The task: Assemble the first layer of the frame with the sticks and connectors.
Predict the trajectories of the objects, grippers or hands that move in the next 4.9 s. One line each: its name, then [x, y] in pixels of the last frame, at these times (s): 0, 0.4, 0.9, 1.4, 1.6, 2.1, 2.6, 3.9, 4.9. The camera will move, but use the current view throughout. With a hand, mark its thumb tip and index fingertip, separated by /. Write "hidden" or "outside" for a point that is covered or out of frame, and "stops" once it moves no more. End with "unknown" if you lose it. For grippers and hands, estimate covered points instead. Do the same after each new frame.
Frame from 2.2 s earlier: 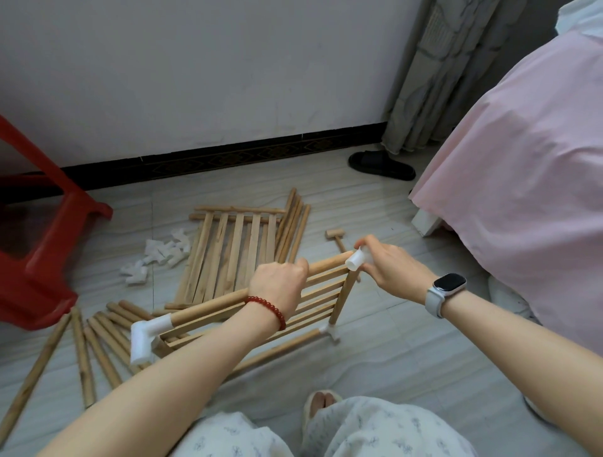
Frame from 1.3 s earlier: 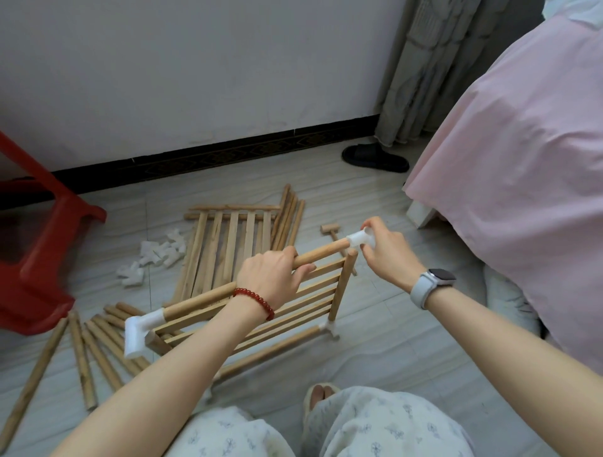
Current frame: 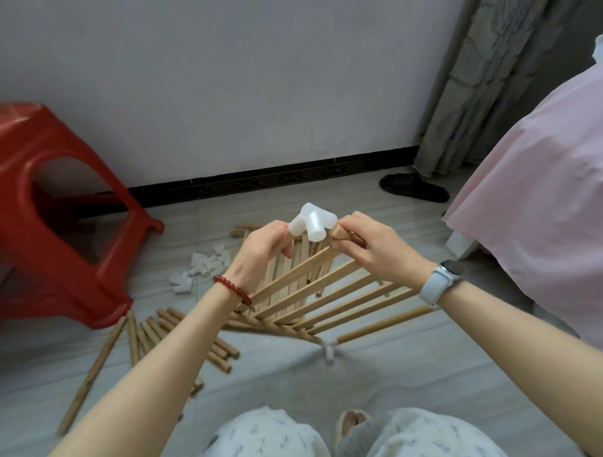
slatted wooden panel with white corner connectors: [325, 290] [340, 323] [342, 334] [347, 334] [348, 330] [349, 321] [347, 323] [313, 368] [316, 367]
left hand: [287, 221]/[295, 247] [260, 257]/[269, 272] [255, 291]/[265, 285] [266, 293]/[276, 283] [268, 291]/[280, 293] [269, 277]/[281, 280] [276, 253]/[277, 270] [247, 315]/[244, 315] [255, 327]/[255, 319]
right hand: [331, 239]/[338, 243] [282, 284]/[294, 277] [282, 312]/[286, 299] [286, 313]/[281, 296] [305, 309]/[304, 290] [308, 296]/[326, 296] [306, 282]/[312, 273] [284, 320]/[281, 304] [282, 310]/[285, 304]

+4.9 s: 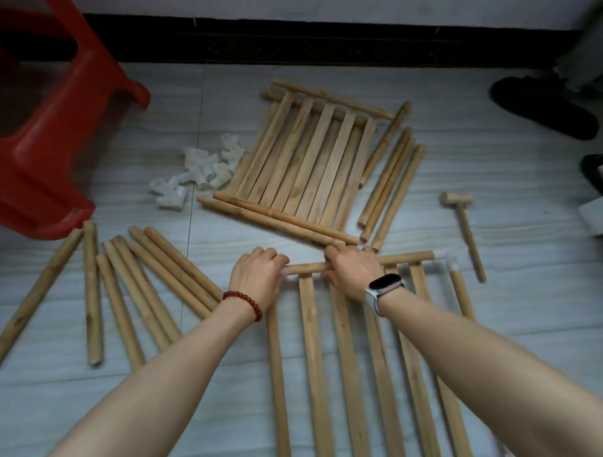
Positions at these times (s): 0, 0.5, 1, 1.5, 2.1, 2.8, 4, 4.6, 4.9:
slatted wooden panel with white corner connectors: [367, 367] [368, 364] [381, 364] stops
round wooden stick: [188, 269] [188, 269] [198, 277] [265, 230] [361, 182] [287, 196] [297, 205] stops
round wooden stick: [177, 270] [177, 270] [177, 270] [177, 270] [177, 270] [177, 270] [177, 270] [176, 301] [220, 305]
left hand: [279, 283]/[280, 272] [254, 278]/[261, 249] [231, 301]/[241, 289] [268, 231]/[267, 224] [275, 264]/[265, 234] [288, 302]/[292, 263] [206, 313]/[225, 304] [192, 331]/[210, 323] [257, 316]/[261, 306]
right hand: [323, 267]/[327, 256] [342, 261]/[332, 246] [310, 296]/[319, 255] [308, 283]/[304, 253] [315, 219]/[317, 217] [284, 233]/[284, 224] [308, 294]/[310, 272] [323, 331]/[316, 316] [297, 330]/[292, 300]

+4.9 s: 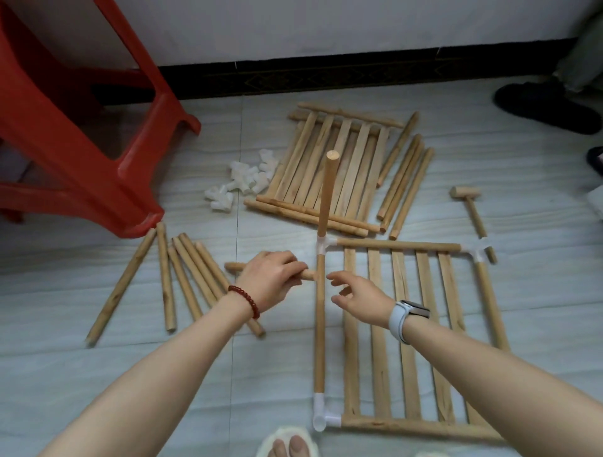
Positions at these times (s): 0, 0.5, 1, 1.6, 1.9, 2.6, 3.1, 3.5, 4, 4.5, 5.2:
round wooden stick: [270, 271] [426, 231] outside [560, 200] [569, 203] [553, 205] [557, 201] [556, 211] stops
round wooden stick: [226, 285] [226, 285] [226, 285] [226, 285] [226, 285] [226, 285] [226, 285] [226, 285] [226, 285] [230, 285] [367, 248]
round wooden stick: [188, 295] [188, 295] [188, 295] [188, 295] [188, 295] [188, 295] [188, 295] [188, 295] [188, 295] [191, 297] [239, 292]
left hand: [299, 280]/[302, 273] [442, 202]/[450, 183] [427, 264]/[433, 234] [428, 273]/[425, 236] [433, 276]/[428, 233] [434, 284]/[424, 239] [436, 282]/[425, 239] [427, 273]/[424, 240] [259, 290]/[261, 281] [205, 318]/[189, 315] [278, 335]/[272, 330]
right hand: [330, 294]/[325, 272] [400, 248]/[401, 245] [553, 218]/[564, 218] [522, 211]/[524, 209] [523, 216]/[528, 213] [517, 217]/[517, 215] [520, 213]/[522, 212] [520, 220]/[522, 220] [326, 283]/[318, 282] [251, 321]/[254, 312] [373, 305]/[386, 324]

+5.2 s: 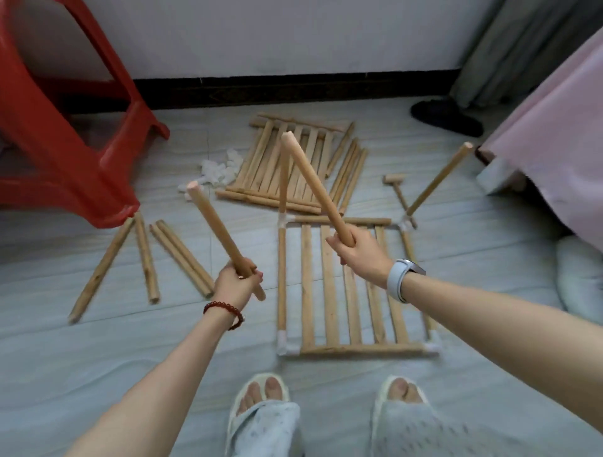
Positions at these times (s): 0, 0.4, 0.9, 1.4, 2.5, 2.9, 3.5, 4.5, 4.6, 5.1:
round wooden stick: [320, 193] [520, 260] [551, 334] [515, 342] [507, 338] stops
round wooden stick: [227, 241] [390, 226] [416, 280] [402, 288] [271, 300] [269, 305] [272, 326] [271, 322] [272, 322] [266, 328]
left hand: [260, 275]/[254, 269] [392, 273]/[386, 270] [413, 319]/[411, 315] [402, 322]/[397, 315] [288, 327]/[286, 317] [291, 331]/[287, 324] [295, 338]/[291, 340] [297, 335]/[293, 337] [296, 335]/[292, 337] [291, 335]/[285, 336]
right hand: [328, 238]/[338, 247] [478, 275]/[478, 291] [482, 334]/[488, 336] [466, 344]/[463, 341] [333, 348]/[315, 329] [337, 344]/[305, 332] [342, 349]/[306, 330] [350, 346]/[320, 324] stops

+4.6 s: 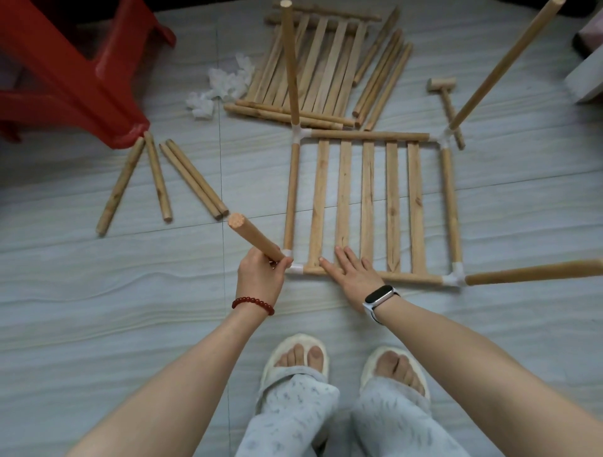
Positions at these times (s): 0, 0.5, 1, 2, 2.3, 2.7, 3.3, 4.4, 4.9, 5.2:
round wooden stick: [261, 241] [255, 248] [267, 252] [285, 246] [288, 252] [299, 282] hidden hidden hidden hidden
white plastic corner connector: [237, 89] [237, 89] [237, 89] [237, 89] [237, 89] [237, 89] [237, 89] [232, 92] [225, 96] [229, 122]
white plastic corner connector: [196, 100] [196, 100] [196, 100] [196, 100] [196, 100] [196, 100] [196, 100] [186, 106] [194, 126] [220, 146]
white plastic corner connector: [203, 110] [203, 110] [203, 110] [203, 110] [203, 110] [203, 110] [203, 110] [191, 115] [198, 130] [221, 149]
left hand: [290, 257]/[283, 258] [285, 257]/[276, 257] [286, 261]/[279, 259] [293, 264]/[283, 260] [298, 266]/[288, 260] [237, 260]/[235, 237] [150, 126]/[154, 116] [209, 123]/[204, 114] [199, 126]/[199, 127] [223, 146]/[226, 144]
right hand: [350, 274]/[322, 251] [353, 274]/[322, 251] [356, 277]/[321, 251] [362, 280]/[326, 253] [363, 282]/[329, 259] [338, 258]/[328, 251] [225, 114]/[217, 118] [225, 104]/[235, 93] [236, 85]/[231, 85] [237, 106]/[227, 111]

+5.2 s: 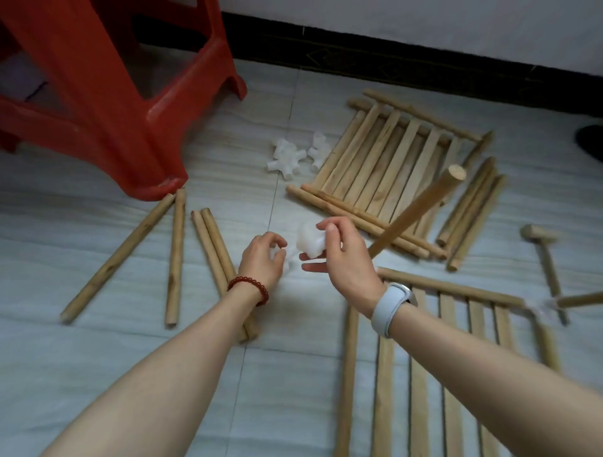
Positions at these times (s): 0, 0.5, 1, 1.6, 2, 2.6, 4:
white plastic corner connector: [312, 241] [421, 315] [528, 162] [497, 169] [503, 165] [483, 177] [512, 179]
white plastic corner connector: [282, 256] [340, 314] stops
white plastic corner connector: [285, 266] [303, 302] [326, 351] stops
left hand: [280, 247]/[283, 243] [344, 318]/[346, 290] [434, 211]/[442, 194] [436, 199]/[447, 193] [496, 148]/[489, 169] [469, 153]/[453, 185] [338, 268]/[334, 260]
right hand: [327, 222]/[316, 228] [424, 321]/[407, 289] [509, 165]/[524, 136] [498, 167]/[474, 121] [502, 156]/[497, 150] [491, 165]/[479, 165] [418, 289]/[404, 268]

